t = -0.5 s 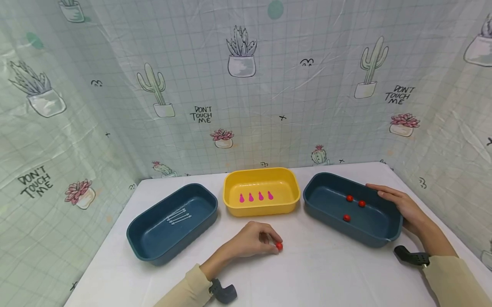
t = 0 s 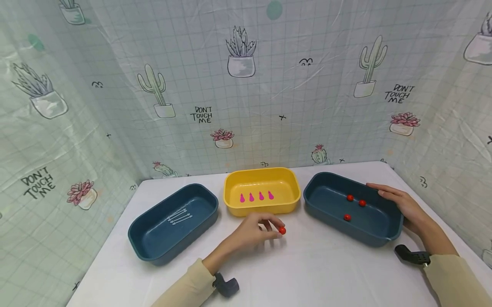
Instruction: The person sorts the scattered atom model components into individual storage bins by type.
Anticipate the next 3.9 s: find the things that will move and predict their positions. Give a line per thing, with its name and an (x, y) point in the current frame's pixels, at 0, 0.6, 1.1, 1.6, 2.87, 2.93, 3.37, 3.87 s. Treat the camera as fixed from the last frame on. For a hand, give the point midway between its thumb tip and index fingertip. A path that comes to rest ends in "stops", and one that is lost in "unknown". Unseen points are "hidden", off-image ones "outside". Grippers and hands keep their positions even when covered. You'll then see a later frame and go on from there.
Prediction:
small red ball: (282, 230) (299, 205) (314, 188) (330, 183) (341, 200) (341, 200) (343, 202) (352, 206)
left hand: (282, 232) (298, 206) (314, 191) (331, 184) (341, 200) stops

